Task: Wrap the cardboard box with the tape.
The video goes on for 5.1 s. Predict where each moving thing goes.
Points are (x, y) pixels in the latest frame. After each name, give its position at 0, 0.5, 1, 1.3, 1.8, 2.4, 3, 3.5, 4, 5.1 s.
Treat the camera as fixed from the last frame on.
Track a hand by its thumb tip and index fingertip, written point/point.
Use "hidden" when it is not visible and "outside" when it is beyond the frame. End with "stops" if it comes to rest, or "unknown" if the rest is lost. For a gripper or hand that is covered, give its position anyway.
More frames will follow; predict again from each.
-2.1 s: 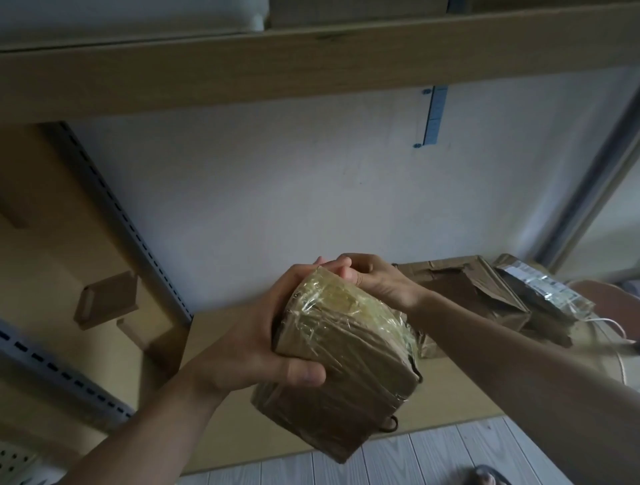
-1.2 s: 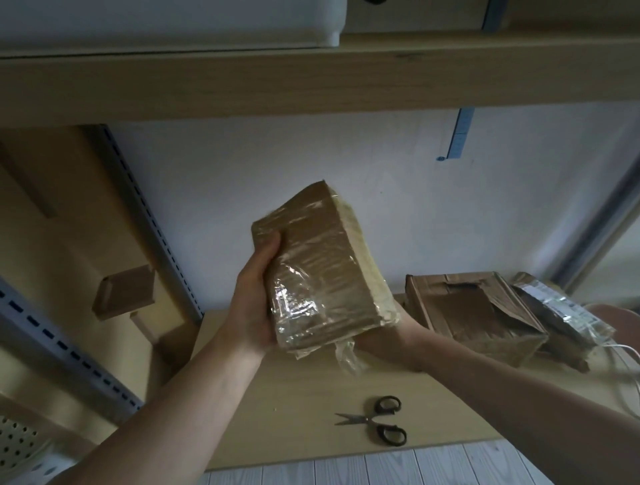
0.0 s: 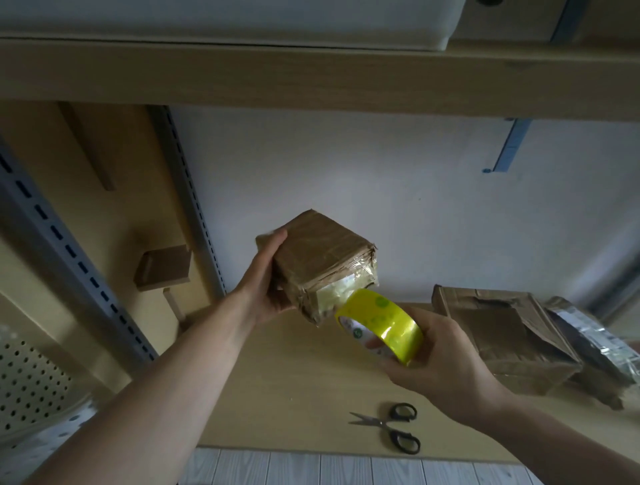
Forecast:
small taped cardboard box: (318, 265) (332, 269) (336, 309) (361, 328) (369, 351) (379, 386) (375, 364) (381, 372) (388, 379) (375, 309)
yellow tape roll: (380, 326) (377, 342) (395, 276) (400, 270) (428, 256) (435, 254) (457, 244) (434, 265) (432, 269) (433, 262)
left hand: (292, 230)/(308, 253) (315, 239)/(307, 255) (341, 270)/(311, 269) (356, 266)/(336, 268) (378, 285)/(374, 280) (384, 311)/(397, 297) (378, 297)/(384, 288) (376, 301)/(389, 292) (387, 322)/(386, 296) (390, 268)/(384, 267)
right hand: (376, 356)/(380, 346) (365, 330)/(373, 348) (388, 301)/(380, 283) (381, 302)/(383, 276) (384, 280)/(386, 279) (396, 279)/(398, 280) (412, 266)/(413, 269) (415, 267)/(394, 286) (425, 276)/(398, 275) (382, 283)/(377, 286)

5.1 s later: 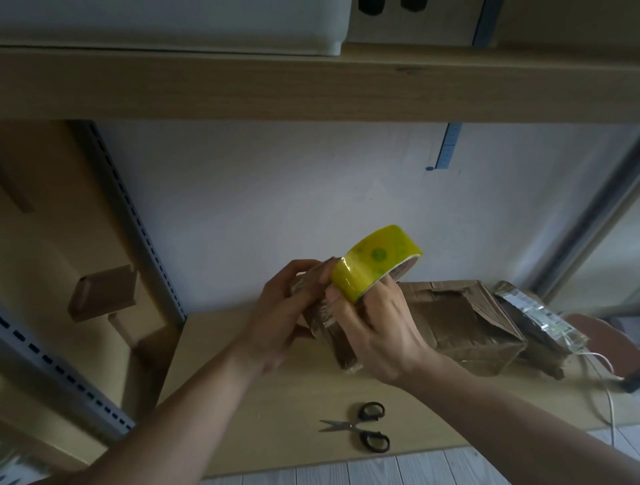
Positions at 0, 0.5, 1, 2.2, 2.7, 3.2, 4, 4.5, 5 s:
small taped cardboard box: (325, 315) (310, 329) (331, 370) (329, 382) (331, 370) (342, 389) (323, 400) (338, 383) (362, 335)
yellow tape roll: (376, 263) (353, 296) (355, 298) (400, 274) (401, 274) (400, 281) (384, 297) (377, 269) (407, 244)
left hand: (336, 273)/(333, 271) (309, 271)/(341, 304) (327, 318)/(344, 328) (294, 356)/(308, 355) (291, 341)/(326, 332) (306, 361)/(333, 372) (331, 362)/(341, 321) (326, 359)/(345, 277) (330, 334)/(328, 281)
right hand: (328, 288)/(324, 292) (318, 328)/(314, 319) (339, 344)/(339, 331) (382, 299)/(370, 286) (380, 306)/(368, 288) (372, 321)/(362, 298) (375, 337)/(356, 314) (356, 328)/(343, 301) (383, 306)/(380, 281)

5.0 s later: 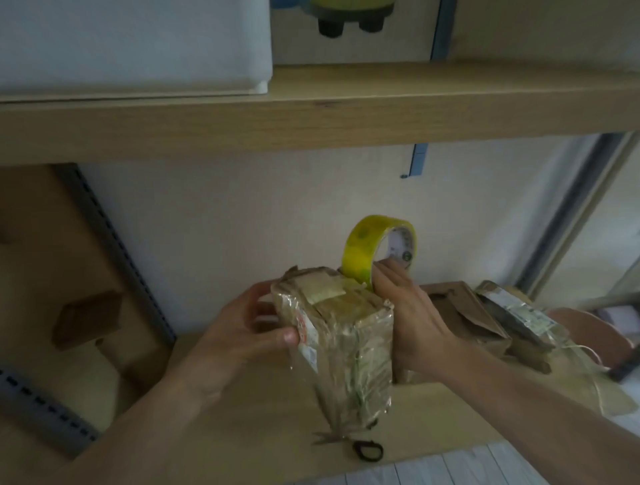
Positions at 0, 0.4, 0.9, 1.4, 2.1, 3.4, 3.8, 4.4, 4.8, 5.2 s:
small taped cardboard box: (338, 345) (312, 372) (307, 383) (293, 362) (298, 367) (280, 406) (277, 411) (289, 407) (287, 402) (297, 408)
yellow tape roll: (379, 252) (330, 299) (323, 307) (352, 290) (366, 291) (360, 295) (368, 290) (357, 301) (350, 290) (341, 297)
left hand: (303, 347)/(302, 294) (288, 308)/(300, 312) (290, 323)/(301, 329) (257, 317)/(279, 315) (262, 332)/(284, 308) (283, 371)/(302, 332) (286, 378)/(301, 335) (282, 383)/(306, 328) (286, 379)/(305, 328) (302, 321)/(308, 317)
right hand: (360, 314)/(355, 290) (328, 329)/(310, 312) (322, 329)/(306, 315) (367, 316)/(332, 292) (349, 394)/(331, 308) (346, 319)/(341, 313) (349, 301)/(346, 299) (339, 321)/(331, 316) (337, 352)/(311, 318) (342, 330)/(328, 330)

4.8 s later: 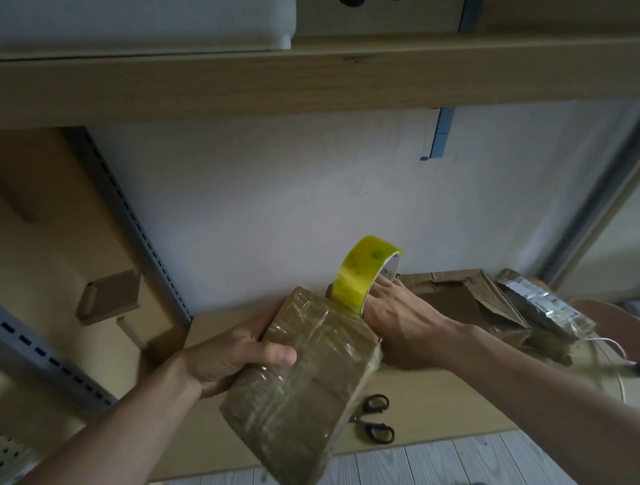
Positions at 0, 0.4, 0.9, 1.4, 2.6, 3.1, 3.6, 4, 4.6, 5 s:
small taped cardboard box: (302, 382) (313, 388) (296, 317) (290, 314) (295, 350) (294, 362) (295, 363) (301, 341) (308, 350) (326, 327)
yellow tape roll: (367, 274) (357, 280) (341, 272) (333, 257) (372, 266) (396, 269) (398, 266) (373, 261) (380, 263) (373, 260)
left hand: (302, 359)/(321, 310) (319, 302)/(323, 300) (261, 267)/(271, 249) (234, 261)/(273, 249) (260, 348)/(293, 332) (242, 350)/(285, 318) (255, 343)/(291, 328) (260, 339)/(300, 315) (293, 339)/(306, 305) (280, 287)/(304, 322)
right hand: (352, 336)/(326, 301) (358, 313)/(344, 313) (341, 365)/(312, 293) (318, 376)/(298, 268) (369, 339)/(346, 286) (382, 309)/(365, 284) (379, 302)/(355, 291) (367, 309)/(348, 284) (355, 339)/(334, 283) (352, 364)/(332, 295)

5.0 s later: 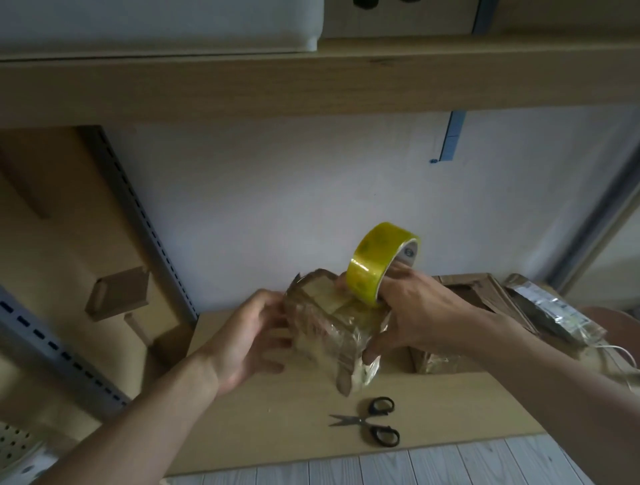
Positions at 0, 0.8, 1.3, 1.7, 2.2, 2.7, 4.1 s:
small taped cardboard box: (335, 328) (321, 366) (310, 355) (307, 355) (304, 329) (295, 328) (290, 303)
yellow tape roll: (383, 262) (342, 305) (368, 294) (387, 294) (403, 278) (393, 285) (309, 331)
left hand: (289, 287)/(313, 322) (309, 318)/(316, 332) (287, 318)/(299, 322) (275, 318)/(291, 318) (255, 308)/(283, 291) (238, 313)/(277, 290) (298, 308)/(315, 309)
right hand: (361, 365)/(341, 296) (353, 396)/(338, 330) (360, 352)/(362, 300) (369, 352)/(341, 305) (370, 339)/(370, 299) (374, 325)/(353, 301) (315, 386)/(305, 340)

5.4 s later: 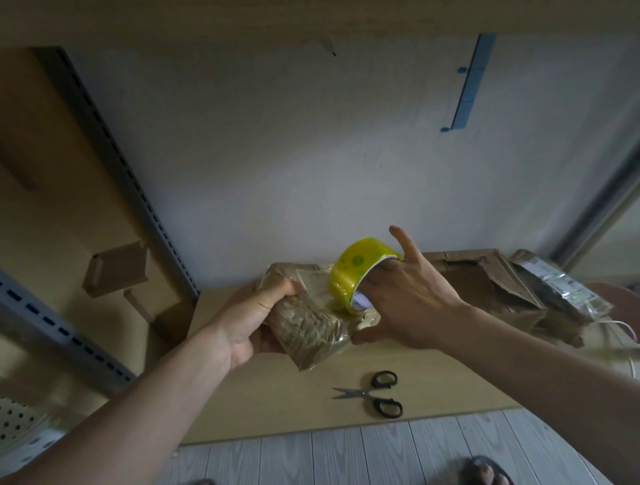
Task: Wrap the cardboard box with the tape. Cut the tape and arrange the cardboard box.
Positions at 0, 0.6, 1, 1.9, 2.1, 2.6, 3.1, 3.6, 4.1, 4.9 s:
small taped cardboard box: (315, 315) (301, 301) (292, 297) (296, 276) (299, 272) (340, 279) (348, 280) (331, 290) (308, 320) (293, 350)
yellow tape roll: (364, 275) (395, 270) (401, 257) (409, 245) (407, 250) (422, 227) (428, 234) (423, 238) (389, 286) (377, 323)
left hand: (313, 295)/(307, 289) (271, 279)/(287, 272) (265, 280)/(278, 266) (259, 278)/(281, 255) (259, 277)/(285, 253) (303, 272)/(301, 241) (359, 344)/(333, 230) (323, 341)/(318, 262) (293, 367)/(308, 306) (364, 323)/(363, 310)
right hand: (353, 341)/(360, 287) (358, 326)/(361, 281) (369, 283)/(363, 278) (372, 280)/(365, 240) (375, 285)/(368, 249) (376, 273)/(383, 259) (368, 269)/(401, 264) (365, 282)/(402, 275) (372, 314)/(363, 288) (376, 339)/(363, 327)

